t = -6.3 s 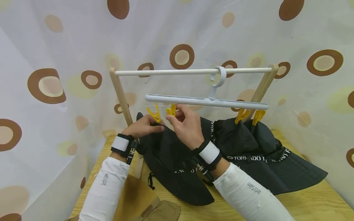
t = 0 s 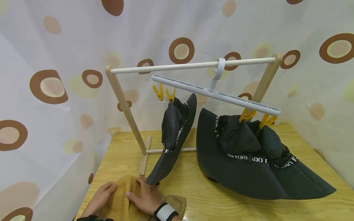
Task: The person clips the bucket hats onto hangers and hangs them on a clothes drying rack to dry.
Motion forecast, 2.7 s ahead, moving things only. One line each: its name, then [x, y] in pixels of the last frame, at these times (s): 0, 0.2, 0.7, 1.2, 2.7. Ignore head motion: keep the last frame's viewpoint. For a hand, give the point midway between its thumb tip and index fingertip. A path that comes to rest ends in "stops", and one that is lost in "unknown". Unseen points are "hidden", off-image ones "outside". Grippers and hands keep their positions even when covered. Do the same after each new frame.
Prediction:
right hand: [137, 182] [138, 183] [142, 182] [145, 188] [127, 188]

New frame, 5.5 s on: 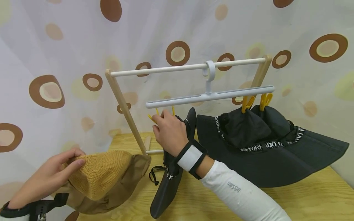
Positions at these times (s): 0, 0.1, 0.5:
left hand: [93, 160] [94, 158] [82, 153]

